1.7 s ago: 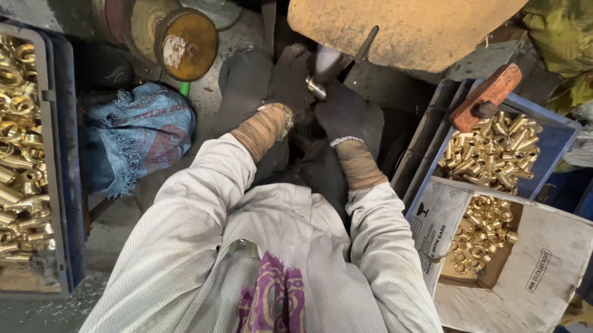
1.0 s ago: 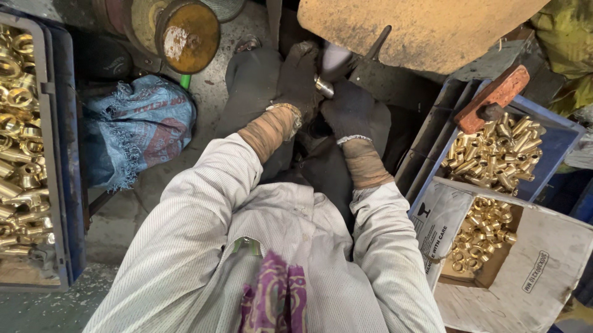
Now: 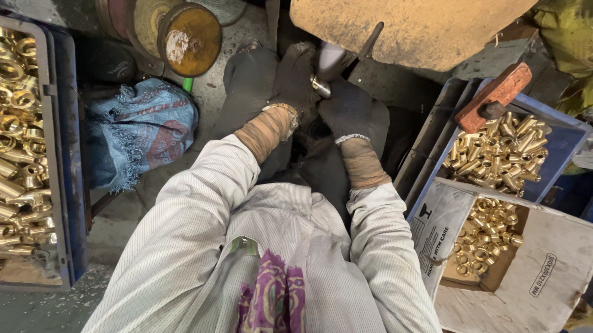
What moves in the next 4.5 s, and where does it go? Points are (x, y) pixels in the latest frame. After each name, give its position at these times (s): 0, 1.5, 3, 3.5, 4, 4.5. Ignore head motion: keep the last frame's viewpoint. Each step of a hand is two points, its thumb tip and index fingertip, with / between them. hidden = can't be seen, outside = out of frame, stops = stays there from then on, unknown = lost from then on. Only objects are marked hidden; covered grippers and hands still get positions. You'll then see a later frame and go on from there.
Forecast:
steel mandrel rod: (324, 90) (324, 87) (327, 178) (327, 180) (320, 187) (315, 186)
brass ring: (315, 83) (315, 80) (330, 146) (330, 151) (332, 157) (325, 156)
left hand: (310, 79)/(308, 47) (307, 55)/(313, 48) (306, 106)/(326, 106) (311, 129)/(331, 123) (323, 142)/(337, 143) (304, 116)/(331, 121)
right hand: (325, 98)/(327, 84) (326, 95)/(329, 84) (322, 197)/(296, 174) (330, 200)/(298, 179) (310, 200)/(292, 177) (302, 196)/(288, 173)

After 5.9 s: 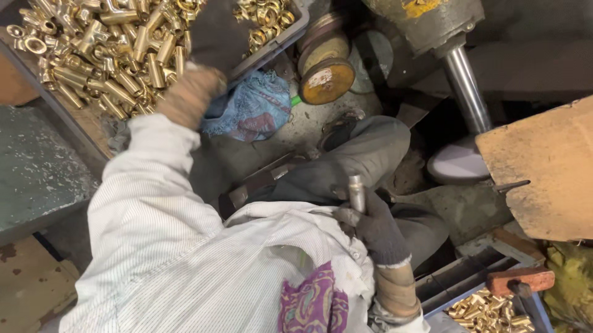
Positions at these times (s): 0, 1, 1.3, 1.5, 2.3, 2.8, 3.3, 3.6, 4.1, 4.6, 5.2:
steel mandrel rod: (357, 196) outside outside outside (458, 278) (400, 238) (409, 243) (402, 237) (395, 206) (394, 203) (403, 209)
brass ring: hidden hidden hidden hidden (428, 254) (402, 227) (408, 226) (403, 216) (400, 189) stops
dark polishing compound lump: (521, 289) (521, 289) (521, 289) (521, 289) (521, 289) (521, 289) (522, 265) (522, 251) (412, 169) (415, 168) (504, 226)
left hand: (256, 32)/(244, 25) (394, 183)/(414, 164) (373, 160)/(389, 145) (374, 147)/(381, 140) (433, 268)/(468, 256) (411, 237)/(425, 230) (410, 216)/(419, 223) (406, 210)/(414, 212) (416, 165)/(424, 171) (407, 175)/(416, 178) (403, 177)/(414, 179)
right hand: (340, 214)/(341, 197) outside outside outside (439, 263)/(451, 252) (388, 232)/(397, 222) (545, 246)/(562, 261) (522, 247)/(540, 248) (418, 169)/(413, 162) (418, 171)/(418, 168) (506, 223)/(523, 233)

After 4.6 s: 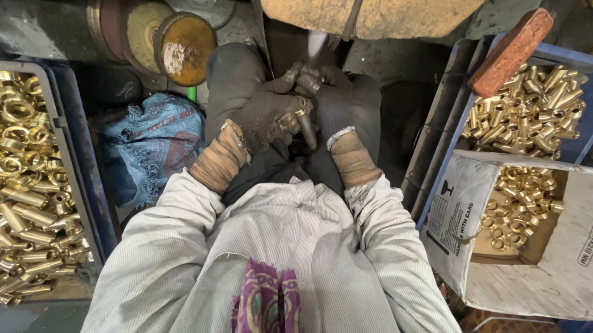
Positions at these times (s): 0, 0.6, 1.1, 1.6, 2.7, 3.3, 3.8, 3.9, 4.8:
steel mandrel rod: (307, 130) (309, 133) (316, 138) (334, 123) (308, 76) stops
brass ring: (301, 111) (291, 115) (293, 119) (324, 109) (298, 72) stops
dark polishing compound lump: (311, 74) (439, 58) (506, 65) (489, 60) stops
left hand: (293, 96)/(309, 89) (278, 108)/(300, 96) (281, 119)/(299, 79) (282, 84)/(315, 79) (296, 68)/(289, 49) (293, 68)/(294, 53) (294, 79)/(289, 60) (296, 79)/(290, 57) (293, 71)/(294, 58)
right hand: (305, 81)/(307, 77) (425, 59)/(444, 56) (495, 53)/(561, 26) (317, 141)/(321, 113) (314, 81)/(315, 71) (315, 78)/(316, 69) stops

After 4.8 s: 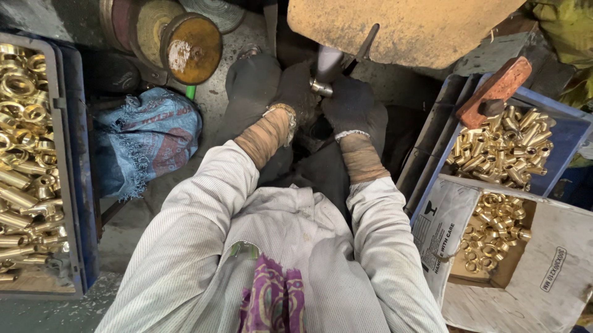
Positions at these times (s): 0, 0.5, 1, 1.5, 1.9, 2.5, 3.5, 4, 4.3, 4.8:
left hand: (310, 87)/(313, 75) (312, 75)/(314, 73) (317, 89)/(314, 70) (315, 72)/(318, 70) (309, 61)/(318, 66) (305, 58)/(319, 67) (315, 87)/(315, 66) (314, 60)/(326, 69) stops

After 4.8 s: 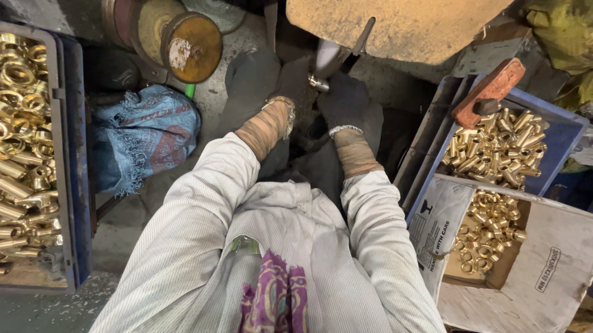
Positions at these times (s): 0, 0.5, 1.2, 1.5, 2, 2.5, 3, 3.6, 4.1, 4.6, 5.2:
steel mandrel rod: (322, 85) (329, 103) (325, 184) (328, 178) (324, 88) (323, 81) (323, 84) (324, 81) (326, 114) (273, 139) (529, 249)
brass ring: (313, 81) (321, 96) (329, 153) (332, 150) (316, 82) (314, 77) (315, 80) (316, 77) (318, 108) (213, 115) hidden
left hand: (309, 59)/(322, 69) (314, 78)/(315, 80) (334, 141)/(356, 133) (337, 136)/(354, 129) (308, 57)/(305, 44) (303, 55)/(308, 44) (306, 59)/(310, 46) (309, 58)/(313, 52) (295, 92)/(303, 82) (216, 136)/(212, 120) (213, 52)/(209, 45)
right hand: (326, 86)/(329, 83) (331, 108)/(333, 101) (315, 198)/(292, 181) (321, 195)/(299, 176) (327, 94)/(330, 87) (326, 85)/(328, 79) (326, 89)/(329, 82) (327, 87)/(329, 76) (320, 121)/(324, 110) (286, 148)/(287, 139) (523, 234)/(501, 235)

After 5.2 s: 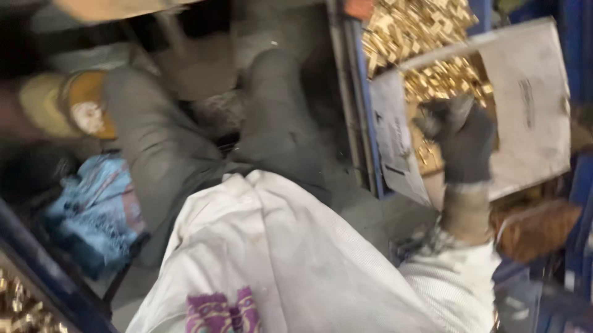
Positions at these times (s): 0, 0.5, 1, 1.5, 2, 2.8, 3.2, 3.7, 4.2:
steel mandrel rod: (458, 111) (449, 104) (476, 108) (340, 121) (257, 138) (273, 143) (268, 147) (252, 151) (251, 150)
brass ring: hidden hidden hidden (300, 138) (246, 134) (260, 129) (258, 136) (242, 135) (241, 135)
dark polishing compound lump: outside outside outside outside outside (312, 38) (280, 61) (217, 72) (223, 72)
left hand: (62, 110)/(55, 105) (135, 89)/(130, 85) (161, 120)/(157, 115) (301, 155)/(300, 112) (241, 142)/(250, 108) (249, 141)/(270, 114) (250, 149)/(268, 119) (234, 136)/(255, 118) (230, 137)/(254, 118)
right hand: (442, 100)/(431, 112) (435, 116)/(447, 106) (461, 112)/(468, 103) (312, 139)/(309, 102) (271, 143)/(261, 132) outside (274, 66)/(274, 54) (207, 76)/(208, 80) (214, 74)/(216, 71)

